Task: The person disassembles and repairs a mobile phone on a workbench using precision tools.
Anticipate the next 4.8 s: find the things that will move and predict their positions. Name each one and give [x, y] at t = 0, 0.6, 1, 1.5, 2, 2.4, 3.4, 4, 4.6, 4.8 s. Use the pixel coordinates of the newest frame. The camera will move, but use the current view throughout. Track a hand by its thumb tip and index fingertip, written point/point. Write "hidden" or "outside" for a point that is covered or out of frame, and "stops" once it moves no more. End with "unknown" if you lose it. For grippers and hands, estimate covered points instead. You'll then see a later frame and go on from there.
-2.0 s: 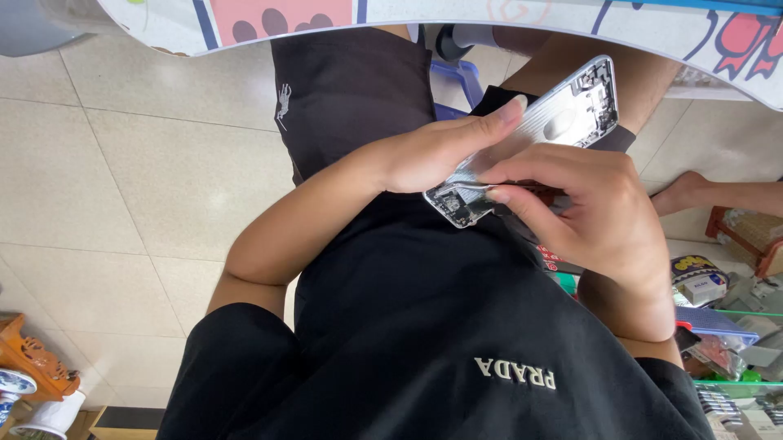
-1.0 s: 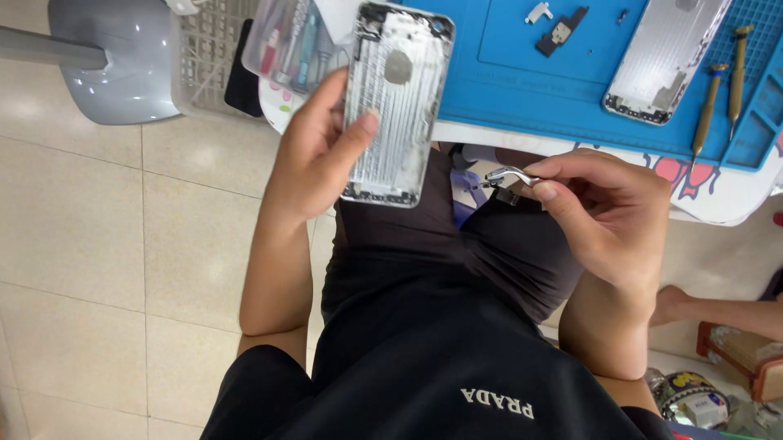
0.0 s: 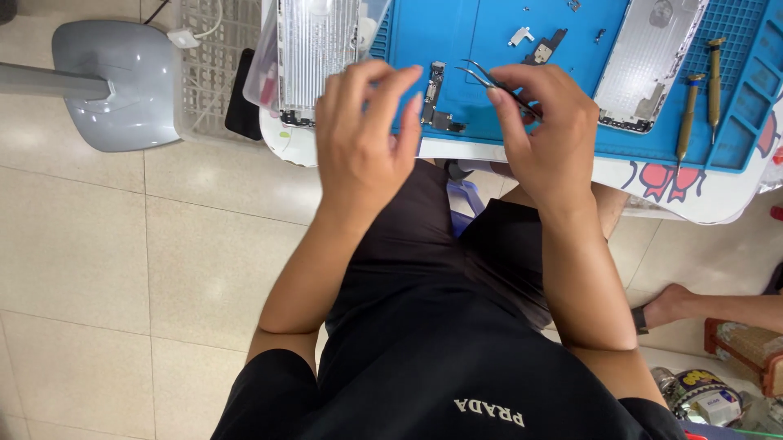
clean silver phone housing: [648, 59] [648, 59] [648, 59] [648, 59] [648, 59] [660, 84] [544, 186] [551, 195] [542, 176] [542, 172]
black charging port flex cable: [436, 108] [469, 111] [558, 133] [619, 200] [688, 167] [673, 169] [560, 261] [545, 254] [529, 248] [523, 246]
curved metal tweezers: [502, 89] [769, 115] [767, 96] [761, 124] [761, 124] [761, 124] [761, 124] [761, 124] hidden hidden
left hand: [412, 93]/[406, 66] [465, 65]/[452, 61] [539, 132]/[541, 116] [607, 203]/[616, 185] [657, 142]/[670, 113] [669, 127]/[665, 68] [566, 213]/[577, 162] [535, 227]/[585, 189] [535, 200]/[583, 185] [530, 191]/[583, 180]
right hand: [499, 91]/[499, 77] [780, 133]/outside outside [613, 228]/[619, 190] [728, 162]/[722, 154] [712, 151]/[704, 148] [577, 268]/[577, 254] [604, 269]/[603, 249] [544, 266]/[541, 248] [541, 262]/[536, 244]

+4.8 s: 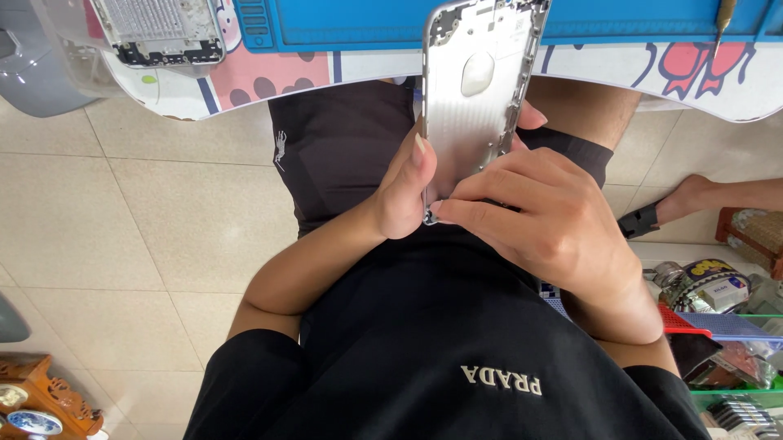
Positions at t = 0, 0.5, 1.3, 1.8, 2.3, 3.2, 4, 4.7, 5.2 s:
clean silver phone housing: [477, 104] [462, 96] [463, 98] [462, 94] [461, 97] [468, 121] [462, 114] [461, 109] [418, 88]
black charging port flex cable: [436, 214] [458, 197] hidden hidden hidden [462, 230] [470, 218] [462, 215] [432, 191]
left hand: [414, 147]/[512, 113] [390, 96]/[505, 101] [392, 89]/[501, 105] [389, 90]/[503, 110] [390, 93]/[499, 102] [405, 98]/[513, 132] [401, 101]/[504, 106] [403, 97]/[504, 120] [335, 68]/[452, 55]
right hand: [458, 231]/[448, 211] [460, 214]/[435, 194] [458, 223]/[436, 203] [456, 219]/[443, 204] [455, 221]/[444, 203] [465, 245]/[451, 219] [459, 235]/[455, 206] [457, 226]/[458, 195] [436, 203]/[454, 181]

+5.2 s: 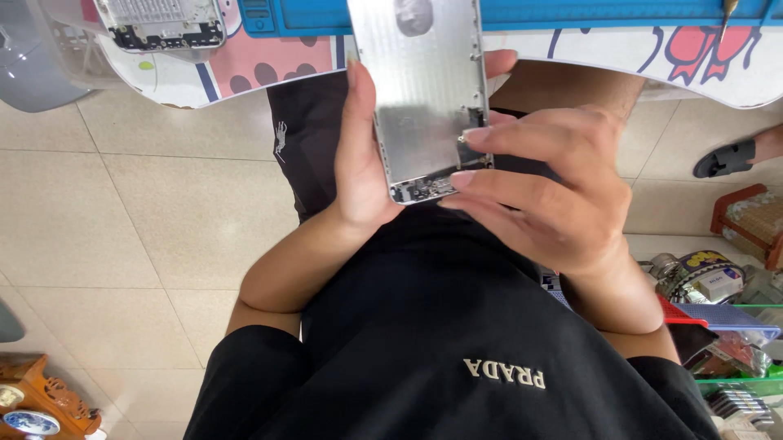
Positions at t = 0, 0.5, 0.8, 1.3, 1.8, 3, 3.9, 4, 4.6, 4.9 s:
clean silver phone housing: [425, 79] [369, 61] [366, 55] [360, 49] [358, 5] outside stops
black charging port flex cable: [440, 183] [404, 151] [401, 151] [388, 144] [390, 90] [397, 1] stops
left hand: [341, 58]/[458, 46] [277, 49]/[385, 9] [275, 47]/[389, 11] [262, 33]/[375, 3] [386, 129]/[371, 84] [541, 126]/[541, 109] [524, 169]/[539, 142] [512, 162]/[524, 134] [502, 112]/[511, 87] [497, 108]/[506, 86]
right hand: [443, 197]/[463, 172] [440, 152]/[422, 142] [434, 146]/[403, 132] [428, 140]/[392, 133] [419, 97]/[398, 80] outside outside outside outside outside

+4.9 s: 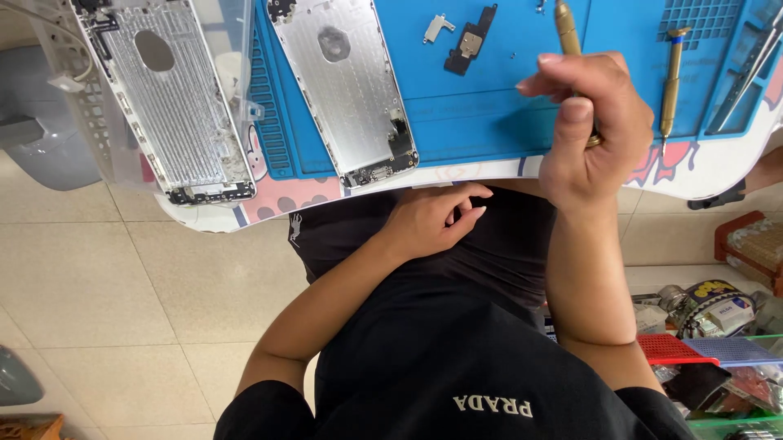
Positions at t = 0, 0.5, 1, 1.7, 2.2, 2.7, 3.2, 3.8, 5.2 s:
brass precision screwdriver: [573, 51] [517, 16] [481, 12] [499, 13] [501, 37] [535, 62] [548, 259] [548, 316] [525, 254]
left hand: [481, 214]/[488, 195] [479, 206]/[465, 205] [479, 201]/[462, 200] [478, 201]/[465, 195] [477, 200]/[465, 196] [478, 208]/[483, 190] [477, 306]/[454, 270] [471, 348]/[454, 339] [334, 226]/[322, 228]
right hand: [571, 99]/[550, 64] [484, 32]/[483, 22] [467, 29]/[454, 17] [480, 20]/[461, 3] [482, 54]/[471, 27] [542, 66]/[514, 44] [605, 256]/[544, 261] [594, 330]/[537, 311] [522, 260]/[515, 246]

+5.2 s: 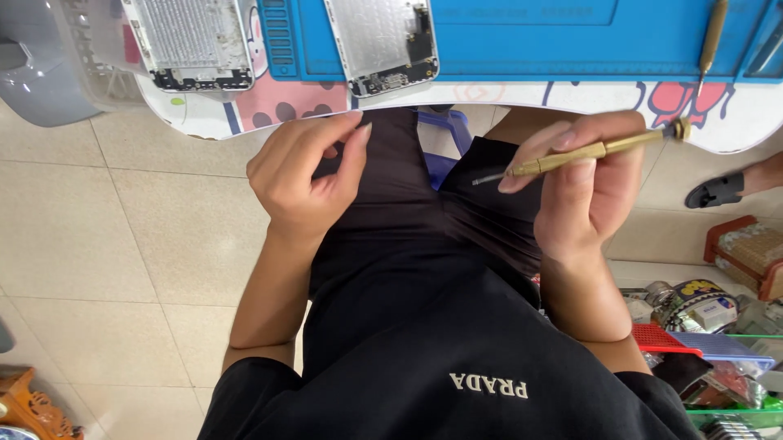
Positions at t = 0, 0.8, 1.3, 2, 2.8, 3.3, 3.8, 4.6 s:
brass precision screwdriver: [581, 153] [426, 45] [428, 51] [411, 65] [361, 80] [348, 83] [352, 83] [358, 83]
left hand: [365, 124]/[355, 115] [356, 86]/[341, 84] [365, 98]/[350, 77] [370, 96]/[356, 69] [359, 106]/[351, 84] stops
right hand: [581, 153]/[569, 146] [396, 54]/[402, 39] [393, 63]/[400, 42] [379, 59]/[377, 52] [366, 96]/[382, 87] [349, 89]/[369, 77] [340, 94]/[385, 85] [341, 84]/[366, 77]

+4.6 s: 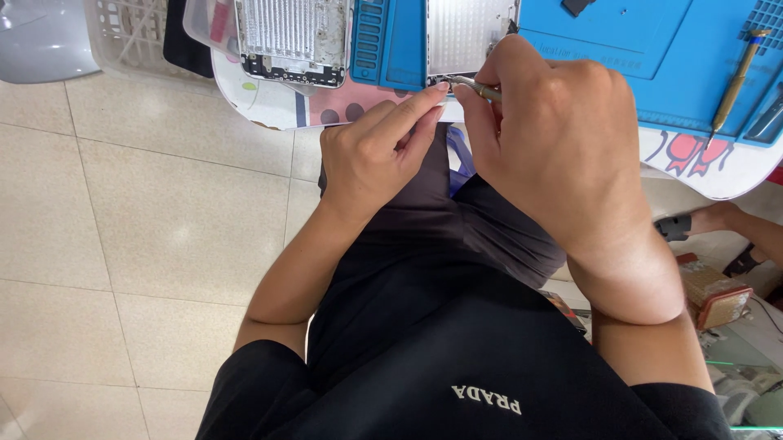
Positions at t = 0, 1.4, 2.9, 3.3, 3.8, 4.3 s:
brass precision screwdriver: [482, 90] [465, 189] [618, 85] [613, 73] [617, 75] [620, 79]
left hand: [438, 108]/[443, 86] [192, 14]/outside [543, 84]/[539, 32] [543, 85]/[557, 62] [545, 89]/[545, 76] [541, 89]/[540, 79]
right hand: [461, 89]/[493, 86] [455, 196]/[473, 178] [643, 82]/[618, 72] [635, 64]/[605, 62] [640, 68]/[605, 66] [644, 74]/[608, 68]

